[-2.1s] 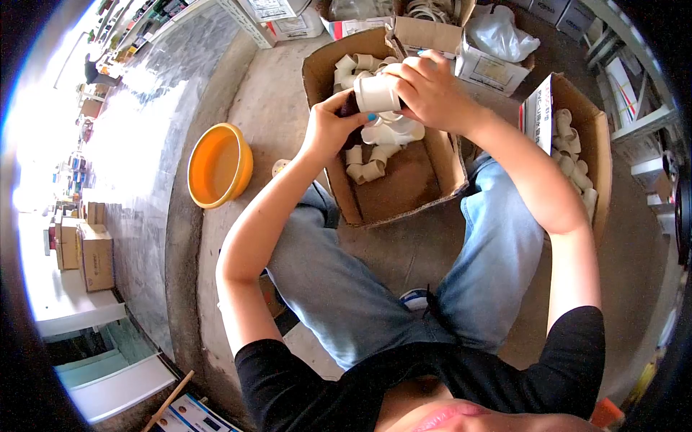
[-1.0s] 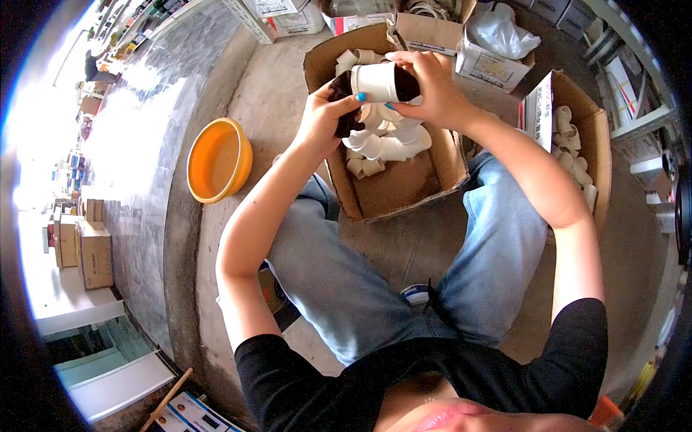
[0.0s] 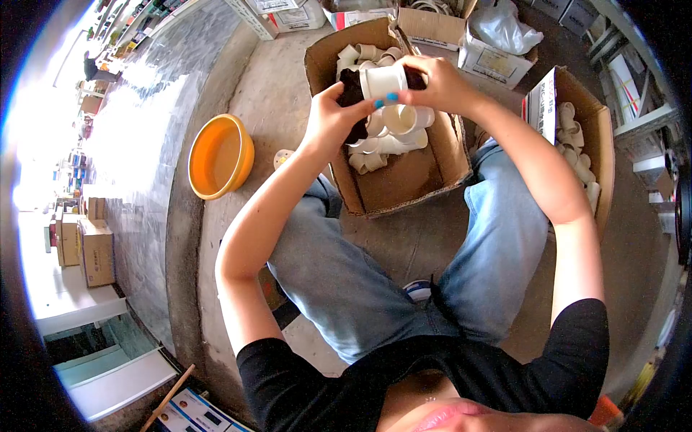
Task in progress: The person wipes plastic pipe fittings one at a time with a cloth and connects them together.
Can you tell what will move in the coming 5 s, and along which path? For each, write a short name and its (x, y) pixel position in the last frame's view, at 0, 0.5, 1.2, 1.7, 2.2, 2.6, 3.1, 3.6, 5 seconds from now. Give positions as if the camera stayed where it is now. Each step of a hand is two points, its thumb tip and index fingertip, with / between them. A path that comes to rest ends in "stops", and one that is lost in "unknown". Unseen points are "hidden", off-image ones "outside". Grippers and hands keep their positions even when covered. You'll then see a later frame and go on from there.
strung bunch of white plastic pipe fittings: (391, 113) (388, 119) (387, 115) (388, 115) (389, 116) (386, 113) (403, 109) (420, 96) (386, 117)
dark brown cloth: (351, 92) (351, 90) (352, 98) (350, 101) (352, 88) (350, 100) (351, 83) (340, 126) (369, 162)
left hand: (376, 103)/(365, 100) (373, 91)/(366, 90) (373, 80)/(366, 83) (370, 84)/(364, 83) (376, 91)/(367, 87) (363, 74)/(363, 87) (326, 74)/(336, 81) (340, 113)/(327, 96) (369, 105)/(379, 111)
right hand: (394, 99)/(395, 73) (398, 103)/(384, 53) (398, 91)/(389, 50) (392, 91)/(386, 52) (395, 75)/(398, 73) (390, 92)/(387, 72) (421, 65)/(404, 71) (451, 50)/(428, 60) (399, 130)/(382, 84)

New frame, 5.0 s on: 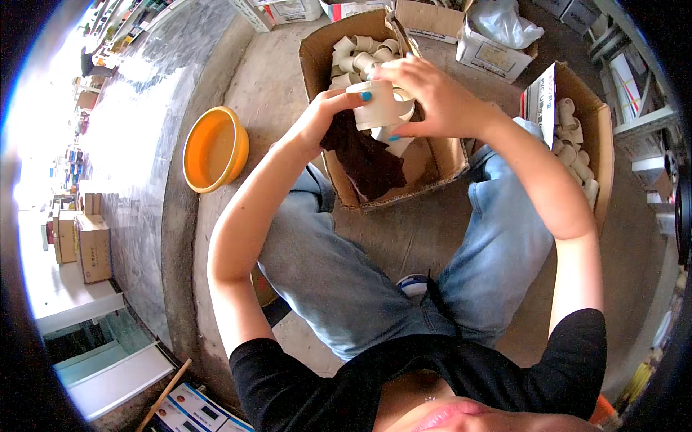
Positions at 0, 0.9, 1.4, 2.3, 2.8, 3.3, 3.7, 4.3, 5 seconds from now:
strung bunch of white plastic pipe fittings: (381, 108) (420, 86) (397, 121) (386, 112) (354, 132) (368, 118) (335, 145) (366, 112) (380, 134)
dark brown cloth: (362, 154) (302, 91) (359, 63) (359, 74) (319, 52) (327, 70) (349, 67) (321, 74) (351, 102)
left hand: (362, 96)/(374, 102) (274, 74)/(284, 72) (382, 103)/(388, 76) (368, 87)/(358, 34) (351, 91)/(371, 70) (344, 81)/(335, 42) (353, 89)/(373, 70) (339, 87)/(333, 47) (373, 103)/(344, 70)
right hand: (394, 122)/(377, 74) (425, 41)/(420, 46) (381, 92)/(387, 55) (387, 93)/(384, 43) (367, 111)/(371, 70) (362, 101)/(369, 43) (356, 110)/(374, 74) (362, 99)/(357, 38) (379, 107)/(363, 65)

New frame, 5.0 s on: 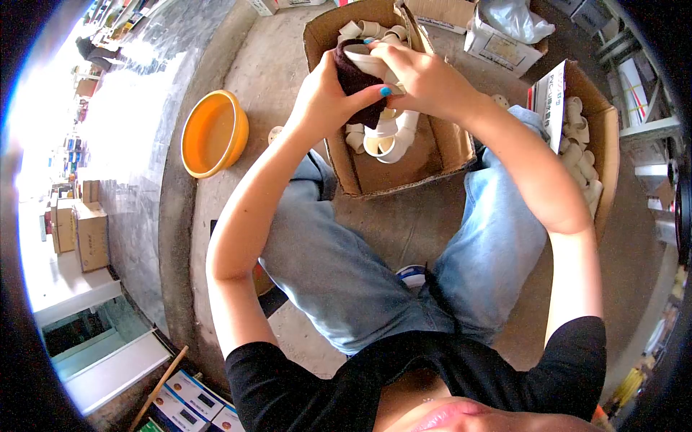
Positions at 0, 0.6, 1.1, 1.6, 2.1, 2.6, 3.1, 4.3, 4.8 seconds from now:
strung bunch of white plastic pipe fittings: (387, 121) (404, 123) (399, 118) (396, 115) (385, 107) (374, 118) (382, 124) (403, 135) (389, 109)
dark brown cloth: (357, 86) (365, 122) (364, 126) (364, 127) (353, 114) (329, 146) (345, 130) (366, 133) (353, 126)
left hand: (381, 89)/(351, 54) (367, 61)/(374, 69) (360, 61)/(374, 79) (372, 68)/(372, 74) (346, 61)/(347, 60) (296, 63)/(354, 65) (354, 60)/(361, 81) (386, 83)/(380, 97) (317, 43)/(364, 54)
right hand: (386, 93)/(372, 48) (399, 107)/(383, 54) (390, 114)/(375, 64) (393, 92)/(381, 37) (378, 89)/(366, 45) (378, 113)/(366, 48) (378, 102)/(365, 57) (397, 114)/(385, 69) (378, 98)/(373, 30)

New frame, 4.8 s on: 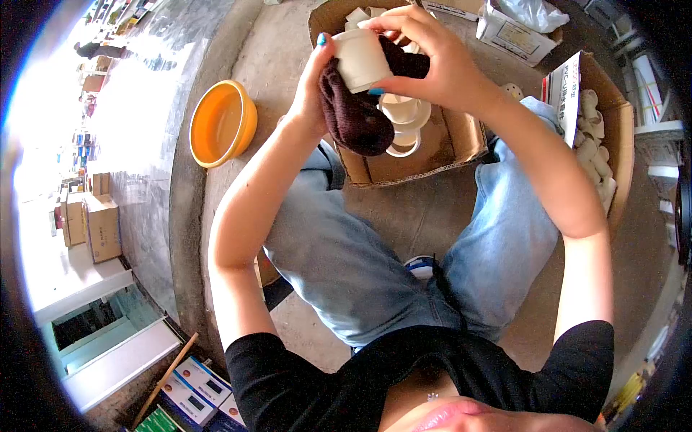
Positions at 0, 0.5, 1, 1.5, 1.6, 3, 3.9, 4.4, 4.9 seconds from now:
strung bunch of white plastic pipe fittings: (391, 99) (396, 103) (408, 110) (393, 103) (391, 107) (409, 131) (390, 105) (393, 151) (369, 106)
dark brown cloth: (355, 117) (357, 119) (375, 117) (352, 124) (354, 125) (380, 137) (365, 112) (372, 132) (341, 137)
left hand: (313, 32)/(366, 41) (353, 38)/(374, 52) (383, 60)/(383, 57) (336, 47)/(370, 51) (353, 51)/(372, 52) (394, 93)/(380, 73) (358, 36)/(379, 51) (364, 39)/(371, 61) (297, 29)/(371, 48)
right hand: (378, 88)/(370, 16) (394, 90)/(378, 28) (393, 90)/(358, 43) (394, 96)/(376, 34) (398, 91)/(379, 36) (393, 114)/(378, 85) (393, 94)/(385, 38) (385, 114)/(378, 82) (383, 121)/(361, 49)

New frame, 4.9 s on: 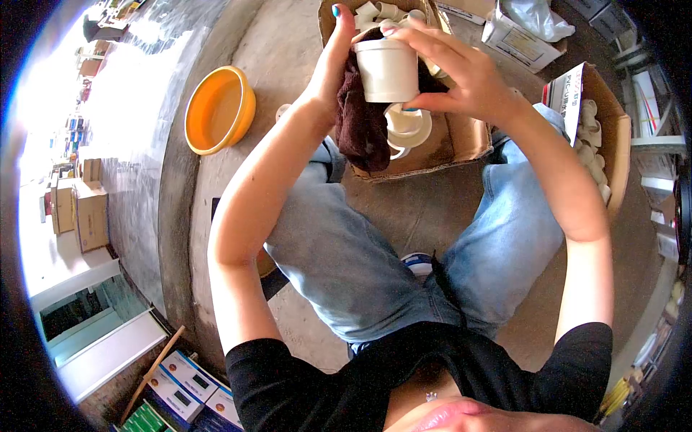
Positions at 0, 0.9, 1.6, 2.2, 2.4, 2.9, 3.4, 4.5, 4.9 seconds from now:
strung bunch of white plastic pipe fittings: (395, 93) (409, 92) (434, 63) (441, 70) (432, 88) (428, 70) (426, 64) (437, 87) (416, 68)
dark brown cloth: (361, 123) (363, 126) (358, 57) (416, 64) (400, 56) (391, 48) (382, 36) (396, 59) (351, 31)
left hand: (329, 6)/(397, 37) (381, 24)/(412, 24) (326, 24)/(362, 9) (385, 49)/(415, 34) (387, 34)/(372, 26) (377, 55)/(379, 14) (385, 43)/(399, 16) (393, 73)/(402, 57) (372, 31)/(364, 21)
right hand: (408, 110)/(397, 35) (430, 116)/(389, 2) (451, 15)/outside (457, 52)/(442, 11) (415, 60)/(413, 21) (414, 40)/(415, 16) (433, 47)/outside (434, 64)/(421, 48) (432, 69)/(437, 2)

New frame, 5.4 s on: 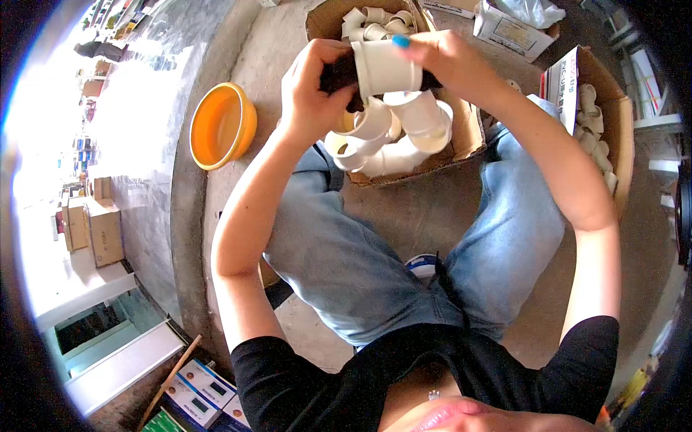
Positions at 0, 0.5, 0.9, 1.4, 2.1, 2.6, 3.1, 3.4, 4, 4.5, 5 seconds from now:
strung bunch of white plastic pipe fittings: (391, 108) (369, 75) (380, 104) (372, 72) (380, 78) (379, 95) (379, 75) (381, 73) (376, 72) (382, 98) (394, 48)
dark brown cloth: (341, 76) (318, 60) (331, 69) (324, 59) (326, 51) (331, 55) (321, 52) (328, 51) (323, 53) (335, 56) (335, 26)
left hand: (352, 80)/(342, 59) (336, 53)/(321, 47) (346, 71)/(329, 51) (338, 55)/(326, 53) (344, 50)/(330, 48) (340, 59)/(331, 35) (333, 47)/(327, 30) (338, 48)/(334, 29) (326, 40)/(327, 26) (342, 52)/(338, 32) (318, 56)/(318, 13)
right hand: (394, 55)/(399, 63) (390, 70)/(377, 2) (386, 44)/(393, 62) (391, 72)/(382, 9) (410, 55)/outside (396, 59)/(404, 35) (384, 64)/outside (391, 58)/(392, 11) (380, 72)/outside (393, 37)/(397, 47) (399, 20)/(409, 13)

